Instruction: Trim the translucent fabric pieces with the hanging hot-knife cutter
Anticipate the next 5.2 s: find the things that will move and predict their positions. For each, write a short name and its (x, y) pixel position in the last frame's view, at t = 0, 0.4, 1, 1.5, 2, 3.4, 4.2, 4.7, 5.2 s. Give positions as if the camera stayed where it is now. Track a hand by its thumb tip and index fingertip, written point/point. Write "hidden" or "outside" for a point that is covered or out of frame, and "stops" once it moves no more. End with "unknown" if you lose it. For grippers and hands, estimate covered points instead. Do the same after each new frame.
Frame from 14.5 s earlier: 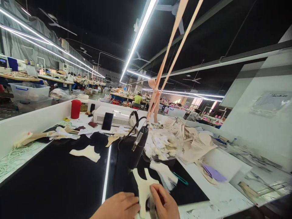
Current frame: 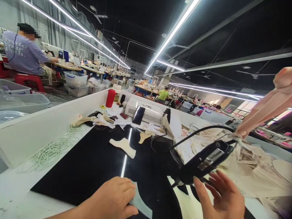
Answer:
black hot-knife cutter: (204, 162) (197, 156) (173, 158) (171, 157) (169, 156) (204, 187) (205, 190) (194, 184) (159, 165)
translucent fabric piece: (138, 202) (138, 201) (137, 198) (138, 197) (136, 197) (137, 200) (137, 201) (136, 196) (124, 195)
left hand: (140, 210)/(136, 197) (139, 208)/(135, 198) (139, 210)/(134, 197) (139, 208)/(134, 198) (135, 195)/(134, 198) outside/(140, 202) outside/(140, 200) (126, 197)/(137, 190) (105, 198)/(112, 192)

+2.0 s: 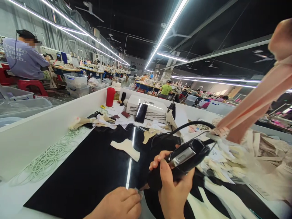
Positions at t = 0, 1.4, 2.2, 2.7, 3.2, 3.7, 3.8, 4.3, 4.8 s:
black hot-knife cutter: (179, 162) (230, 204) (232, 209) (220, 205) (167, 177) (152, 170) (153, 170) (152, 177) (182, 182)
translucent fabric piece: (143, 208) (144, 210) (144, 211) (142, 208) (129, 204) (125, 206) (125, 206) (124, 208) (136, 212)
left hand: (141, 207)/(140, 209) outside/(147, 213) outside/(148, 211) (130, 209)/(143, 200) (108, 208)/(115, 201) (108, 197)/(115, 196) (108, 196)/(115, 195) (107, 196)/(115, 196) (108, 210)/(117, 218)
right hand: (162, 156)/(174, 154) (204, 191)/(219, 179) (208, 197)/(222, 181) (192, 189)/(202, 188) (149, 169)/(163, 164) (136, 164)/(152, 154) (136, 163)/(151, 153) (136, 169)/(154, 157) (167, 171)/(179, 163)

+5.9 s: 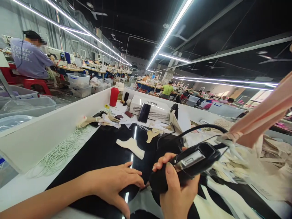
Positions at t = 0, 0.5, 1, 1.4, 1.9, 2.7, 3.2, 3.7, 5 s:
black hot-knife cutter: (185, 167) (182, 168) (180, 177) (179, 175) (201, 173) (187, 174) (185, 177) hidden (196, 179)
translucent fabric piece: (144, 201) (142, 200) (139, 205) (138, 205) (136, 191) (134, 195) (134, 196) (136, 197) (144, 195)
left hand: outside/(146, 192) outside/(147, 191) outside/(148, 189) outside/(149, 190) (124, 175)/(127, 180) outside/(142, 194) outside/(142, 194) outside/(142, 194) (137, 205)/(140, 206)
right hand: (168, 158)/(182, 151) (165, 161)/(181, 152) (164, 169)/(178, 156) (163, 169)/(178, 155) (181, 164)/(200, 156) (166, 163)/(185, 156) (164, 169)/(182, 158) unknown

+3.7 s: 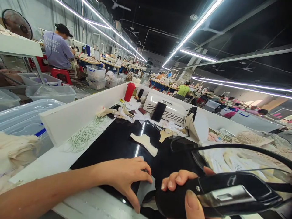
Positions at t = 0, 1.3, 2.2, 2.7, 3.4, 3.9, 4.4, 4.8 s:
black hot-knife cutter: hidden (220, 187) (220, 194) hidden (278, 210) (285, 210) (288, 210) outside
translucent fabric piece: (146, 189) (154, 189) (156, 189) (153, 192) (159, 192) (157, 192) (153, 190) (148, 185)
left hand: (136, 216)/(153, 187) (147, 196)/(150, 197) (149, 214)/(153, 200) (147, 217)/(154, 200) outside/(163, 205) outside/(163, 205) (149, 199)/(160, 194) (142, 178)/(145, 178)

